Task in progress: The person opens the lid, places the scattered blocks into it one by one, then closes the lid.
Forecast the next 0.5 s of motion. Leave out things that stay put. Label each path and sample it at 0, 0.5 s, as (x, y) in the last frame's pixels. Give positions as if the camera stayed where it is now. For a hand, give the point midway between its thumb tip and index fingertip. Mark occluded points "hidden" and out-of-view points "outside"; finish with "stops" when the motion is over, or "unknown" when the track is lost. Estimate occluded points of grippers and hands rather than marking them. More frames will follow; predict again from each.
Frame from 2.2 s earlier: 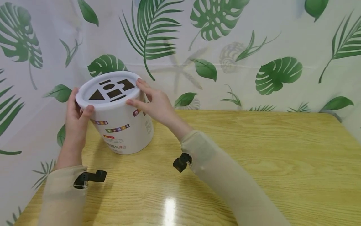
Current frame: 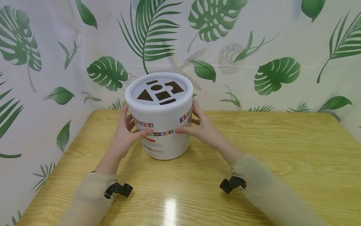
white toy bucket with shape-sorter lid: (161, 117) (196, 119)
left hand: (151, 114) (180, 115)
right hand: (188, 111) (219, 116)

